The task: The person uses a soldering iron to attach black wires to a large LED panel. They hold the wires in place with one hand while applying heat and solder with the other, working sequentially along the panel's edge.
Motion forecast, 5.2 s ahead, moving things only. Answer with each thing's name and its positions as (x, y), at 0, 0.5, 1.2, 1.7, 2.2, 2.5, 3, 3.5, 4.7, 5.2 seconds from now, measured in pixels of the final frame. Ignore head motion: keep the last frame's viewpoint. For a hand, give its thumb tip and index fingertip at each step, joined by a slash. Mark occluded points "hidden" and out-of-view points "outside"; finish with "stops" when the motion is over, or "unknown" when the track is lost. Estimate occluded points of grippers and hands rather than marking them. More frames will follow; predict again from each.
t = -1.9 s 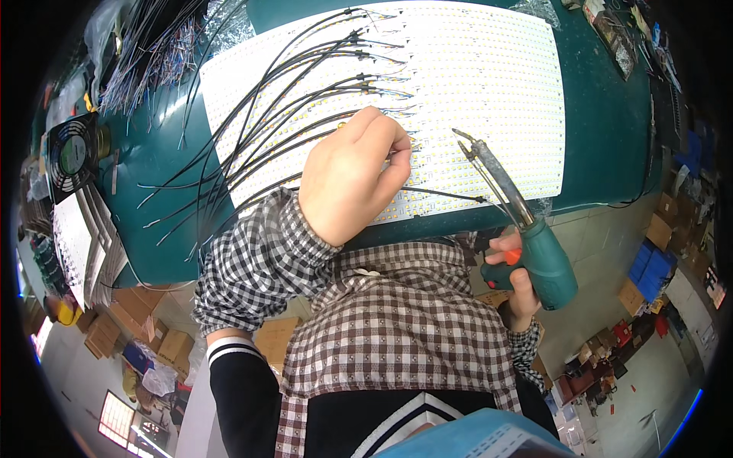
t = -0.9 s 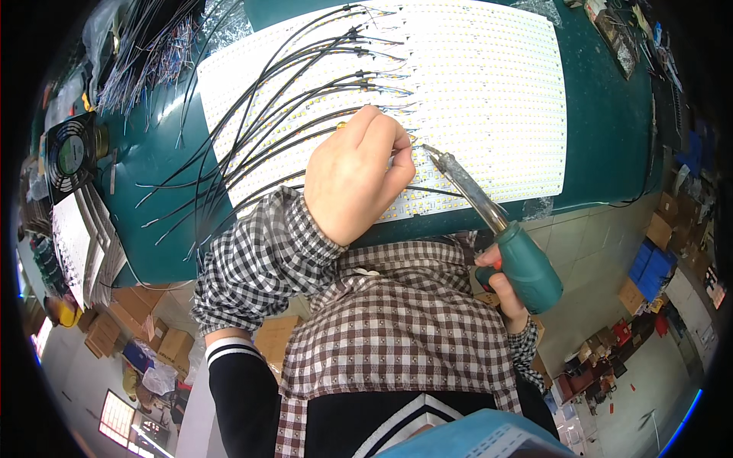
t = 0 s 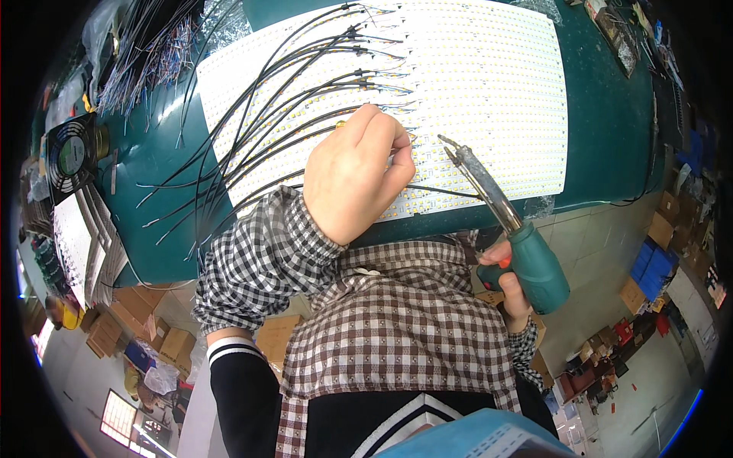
green soldering gun: (526, 238) (559, 232) (574, 221) (576, 218) (570, 226) (560, 233) (535, 246) (521, 251) (552, 214) (536, 255)
black cable: (415, 187) (415, 187) (381, 188) (295, 182) (284, 180) (280, 171) (280, 169) (280, 171) stops
left hand: (400, 152)/(395, 146) (401, 168)/(414, 146) (415, 200)/(423, 188) (377, 199)/(388, 179) (397, 175)/(401, 170) (392, 168)/(393, 162) (393, 169)/(391, 167) (395, 174)/(392, 172) (409, 181)/(400, 177) (396, 181)/(391, 175)
right hand: (486, 277)/(496, 242) (544, 267)/(529, 218) (557, 261)/(544, 207) (561, 261)/(545, 201) (554, 269)/(543, 210) (542, 275)/(530, 222) (514, 284)/(509, 231) (490, 286)/(493, 257) (537, 256)/(523, 212) (513, 295)/(507, 255)

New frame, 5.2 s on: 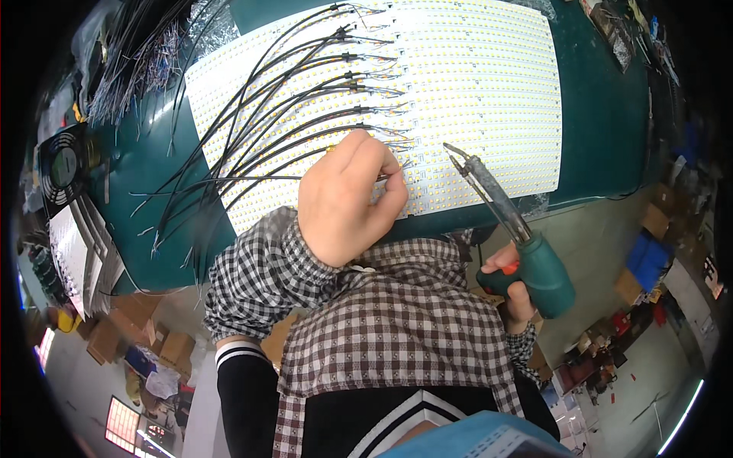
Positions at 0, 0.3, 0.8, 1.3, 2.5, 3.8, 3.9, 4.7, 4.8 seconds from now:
green soldering gun: (531, 248) (515, 255) (506, 254) (504, 252) (518, 250) (504, 252) (508, 253) (607, 152) (606, 143)
black cable: (275, 177) (276, 177) (274, 176) (274, 177) (279, 173) (279, 175) (279, 175) (250, 184) (250, 184)
right hand: (509, 289)/(502, 249) (488, 291)/(489, 264) (474, 292)/(486, 252) (469, 290)/(490, 242) (487, 290)/(492, 255) (473, 291)/(489, 245) (474, 292)/(490, 248) (619, 181)/(586, 146) (617, 170)/(586, 138)

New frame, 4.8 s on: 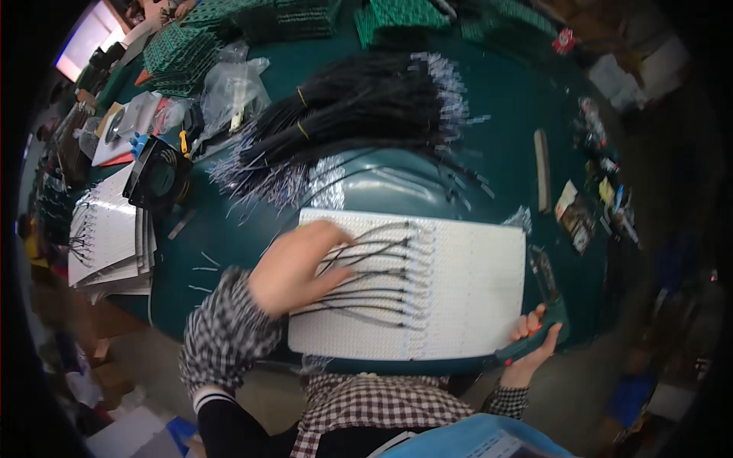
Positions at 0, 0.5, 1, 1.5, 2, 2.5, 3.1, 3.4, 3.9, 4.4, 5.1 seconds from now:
green soldering gun: (553, 307) (555, 312) (550, 312) (550, 309) (550, 309) (552, 296) (549, 339) (537, 346) (519, 361) (502, 372) (474, 379)
black cable: (355, 155) (365, 157) (392, 148) (388, 163) (297, 226) (353, 301) (368, 317) (368, 319) (363, 320) (364, 320) (366, 315)
black cable: (357, 172) (357, 172) (357, 172) (363, 181) (295, 229) (320, 289) (330, 300) (327, 306) (328, 312) stops
left hand: (346, 272)/(348, 241) (330, 180)/(343, 164) (385, 179)/(404, 157) (425, 197)/(439, 190) (426, 272)/(436, 262) (409, 320)/(417, 309) (401, 321)/(409, 317) (400, 324)/(403, 322) stops
right hand: (561, 323)/(539, 306) (561, 323)/(539, 307) (558, 330)/(533, 312) (558, 328)/(534, 310) (553, 321)/(536, 305) (560, 313)/(536, 290) (552, 363)/(530, 330) (539, 372)/(518, 341) (518, 386)/(500, 354) (494, 401)/(483, 368) (452, 403)/(456, 383)

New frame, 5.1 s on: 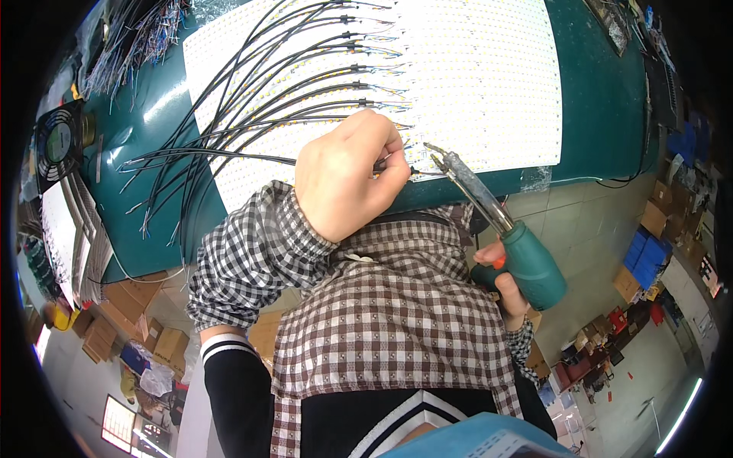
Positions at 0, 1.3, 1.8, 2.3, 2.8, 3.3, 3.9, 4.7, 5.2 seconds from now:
green soldering gun: (519, 237) (503, 239) (510, 239) (521, 237) (515, 240) (508, 241) (503, 238) (525, 238) (544, 235)
black cable: (273, 157) (272, 161) (273, 161) (271, 161) (272, 161) (272, 162) (273, 163) (270, 172) (265, 176)
black cable: (287, 164) (285, 167) (286, 167) (286, 166) (289, 167) (290, 168) (291, 169) (287, 177) (285, 183)
right hand: (490, 278)/(493, 241) (467, 278)/(488, 231) (472, 279)/(481, 248) (490, 277)/(496, 233) (482, 280)/(489, 243) (471, 278)/(486, 240) (470, 277)/(489, 231) (494, 278)/(494, 244) (524, 277)/(505, 243)

